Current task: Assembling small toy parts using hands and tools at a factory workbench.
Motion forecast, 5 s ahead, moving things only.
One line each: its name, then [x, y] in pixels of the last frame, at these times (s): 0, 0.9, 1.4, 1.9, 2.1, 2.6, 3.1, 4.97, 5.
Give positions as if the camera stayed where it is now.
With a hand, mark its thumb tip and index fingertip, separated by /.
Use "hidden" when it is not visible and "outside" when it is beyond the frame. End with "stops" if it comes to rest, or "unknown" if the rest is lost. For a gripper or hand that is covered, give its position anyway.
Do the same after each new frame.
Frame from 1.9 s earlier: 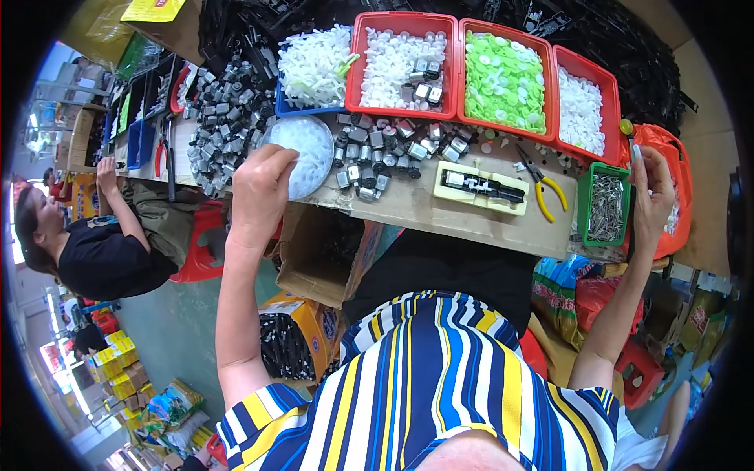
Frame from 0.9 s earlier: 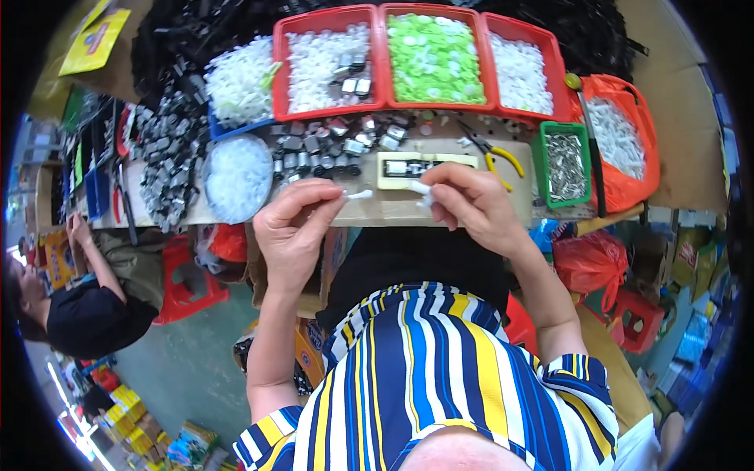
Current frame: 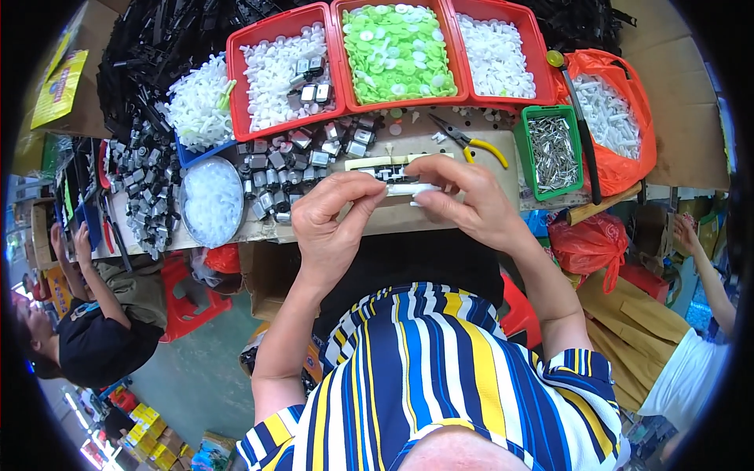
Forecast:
yellow-faced hammer with black grip: [582, 122] [582, 122] [582, 122] [582, 122] [582, 122] [582, 122] [582, 122] [580, 98] [579, 98]
small white plastic plunger: [391, 190] [407, 172] [416, 173] [416, 172] [413, 172] [413, 172] hidden hidden hidden
white plastic tube: [412, 188] [427, 171] [430, 170] [432, 170] [437, 171] [437, 171] hidden hidden hidden
black plastic cover: hidden hidden hidden hidden hidden hidden [446, 149] [406, 168] [408, 169]
left hand: [377, 197]/[379, 186] [395, 179]/[398, 164] [402, 178]/[405, 168] [400, 178]/[404, 167] [396, 181]/[399, 170] [397, 179]/[399, 161] [450, 161]/[449, 120] [388, 194]/[403, 174] [389, 194]/[403, 174]
right hand: [416, 191]/[412, 187] [445, 188]/[445, 165] [444, 183]/[445, 162] [458, 176]/[457, 154] [528, 70]/[526, 53] [576, 20]/[570, 8] [469, 132]/[441, 114] [566, 89]/[574, 85] [568, 90]/[576, 87]

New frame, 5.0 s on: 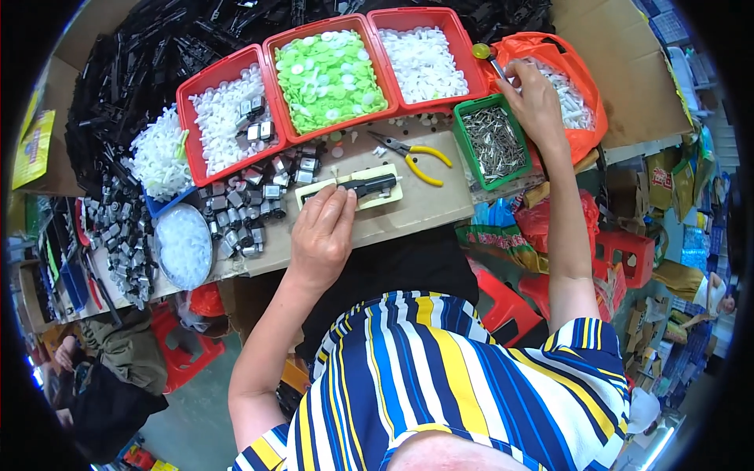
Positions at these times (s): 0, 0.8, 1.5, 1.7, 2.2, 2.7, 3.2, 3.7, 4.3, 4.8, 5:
yellow-faced hammer with black grip: [507, 82] [440, 190] [441, 197] [401, 195] [420, 193] [446, 200] [465, 195] [526, 80] [539, 90] stops
left hand: [343, 213]/[351, 192] [344, 210]/[353, 189] [351, 220]/[355, 195] [361, 229]/[362, 204] [344, 221]/[345, 202] [353, 213]/[347, 192] [356, 212]/[351, 191] [353, 211]/[349, 192] [351, 210]/[348, 192] [346, 203]/[347, 186] [323, 214]/[320, 200]
right hand: [501, 78]/[510, 73] [420, 193]/[418, 175] [412, 191]/[402, 162] [377, 194]/[359, 162] [371, 195]/[360, 162] [411, 200]/[405, 173] [435, 181]/[430, 158] [521, 68]/[521, 56] [467, 168]/[478, 170] [463, 172]/[481, 167] [546, 174]/[544, 169]

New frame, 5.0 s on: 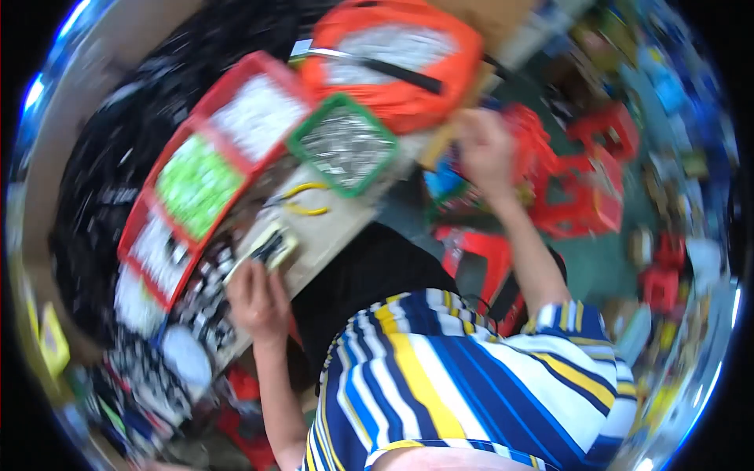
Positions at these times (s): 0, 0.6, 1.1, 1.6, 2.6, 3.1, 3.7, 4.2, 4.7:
yellow-handled pliers: [291, 200] [291, 200] [291, 200] [291, 200] [291, 200] [311, 184] [309, 234] [508, 176] [379, 224]
black toy housing with mechanism: [266, 250] [266, 250] [266, 250] [266, 250] [270, 235] [258, 265] [277, 263] [283, 259] [311, 258]
black plastic cover: [266, 247] [266, 247] [266, 247] [266, 247] [271, 230] [259, 261] [277, 261] [283, 257] [311, 255]
left hand: [272, 272]/[262, 263] [305, 250]/[293, 240] [296, 257]/[281, 246] [291, 259]/[278, 248] [277, 250]/[258, 229] [274, 266]/[256, 254] [284, 261]/[282, 252] [292, 252]/[294, 238] [322, 258]/[316, 244]
right hand: [457, 128]/[455, 124] [481, 198]/[481, 194] [480, 209]/[482, 202] [476, 213]/[478, 205] [366, 227]/[355, 211] [336, 187]/[334, 184] [341, 238]/[322, 227] [497, 186]/[486, 178] [402, 235]/[379, 220]

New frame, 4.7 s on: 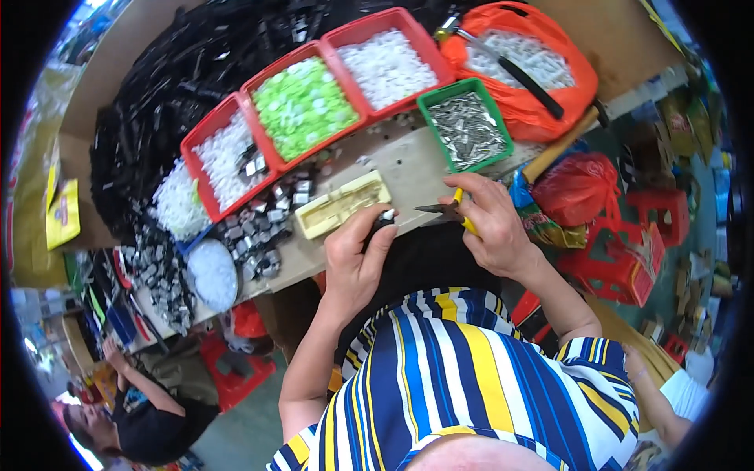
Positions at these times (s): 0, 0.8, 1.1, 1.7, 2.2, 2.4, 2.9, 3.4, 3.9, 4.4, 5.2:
yellow-handled pliers: [457, 210] [413, 228] [411, 241] [401, 228] [397, 167] [389, 155] [383, 161] stops
black toy housing with mechanism: [379, 224] [364, 245] [363, 278] [348, 246] [317, 302] hidden hidden hidden hidden hidden hidden
black plastic cover: [379, 221] [362, 243] [360, 276] [346, 245] [316, 303] hidden hidden hidden hidden hidden hidden
left hand: [392, 227]/[387, 212] [372, 248]/[379, 246] [353, 270]/[389, 283] [367, 254]/[361, 233] [324, 307]/[314, 296] [304, 295]/[295, 281] [284, 273]/[272, 264] [283, 275]/[268, 264] [291, 265]/[278, 252] [296, 246]/[280, 233] [341, 259]/[354, 255]
right hand: [470, 227]/[455, 206] [428, 232]/[425, 225] [432, 242]/[427, 235] [423, 235]/[413, 222] [419, 179]/[415, 169] [411, 164]/[409, 154] [380, 83]/[381, 75] [286, 19]/[276, 17] [227, 28]/[234, 12] [311, 3]/outside [376, 244]/[348, 244]

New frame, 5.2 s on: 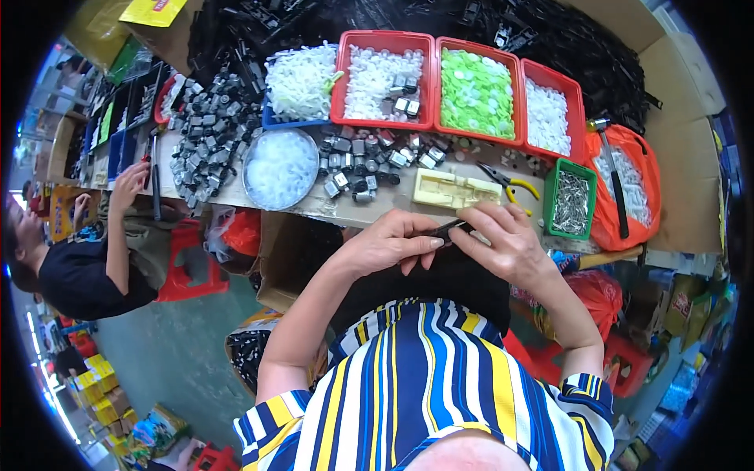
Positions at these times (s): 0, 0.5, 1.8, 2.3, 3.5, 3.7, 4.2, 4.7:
black plastic housing shell: [448, 228] [454, 191] hidden [470, 190] stops
small silver motor: hidden hidden [414, 198] [436, 189] stops
left hand: [439, 238]/[445, 241] [367, 210]/[365, 197] [397, 181]/[411, 189] [408, 186]/[416, 196] [377, 105]/[380, 96] [385, 77]/[389, 70] [401, 72]/[400, 62] [402, 74]/[408, 66]
right hand: [477, 245]/[460, 230] [469, 208]/[468, 196] [426, 207]/[422, 179] [442, 203]/[449, 185] [575, 202]/[578, 196] [572, 199]/[575, 196] [574, 198]/[577, 193] [566, 193]/[568, 183]

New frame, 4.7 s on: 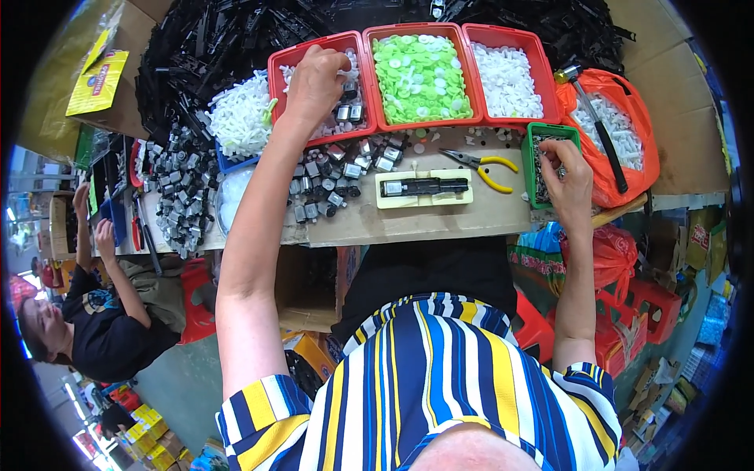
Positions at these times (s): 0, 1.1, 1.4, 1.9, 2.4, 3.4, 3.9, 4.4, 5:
small white gear: hidden [418, 163] [431, 168] [435, 178] [441, 203] [413, 189] stops
thin metal axle pin: hidden [426, 164] [435, 170] [436, 182] [440, 206] hidden hidden hidden hidden
left hand: [341, 76]/[344, 67] [402, 159]/[409, 159] [413, 164]/[419, 161] [426, 185]/[427, 181] [434, 206]/[433, 205] [409, 212]/[404, 188] [403, 213]/[407, 192] [409, 210]/[411, 193] [418, 111]/[416, 107]
right hand: [546, 157]/[545, 145] [441, 170]/[435, 159] [448, 177]/[446, 166] [452, 184]/[451, 175] [449, 206]/[452, 197] [426, 193]/[426, 185] [418, 187]/[419, 179] [476, 173]/[479, 165] [550, 163]/[553, 158]

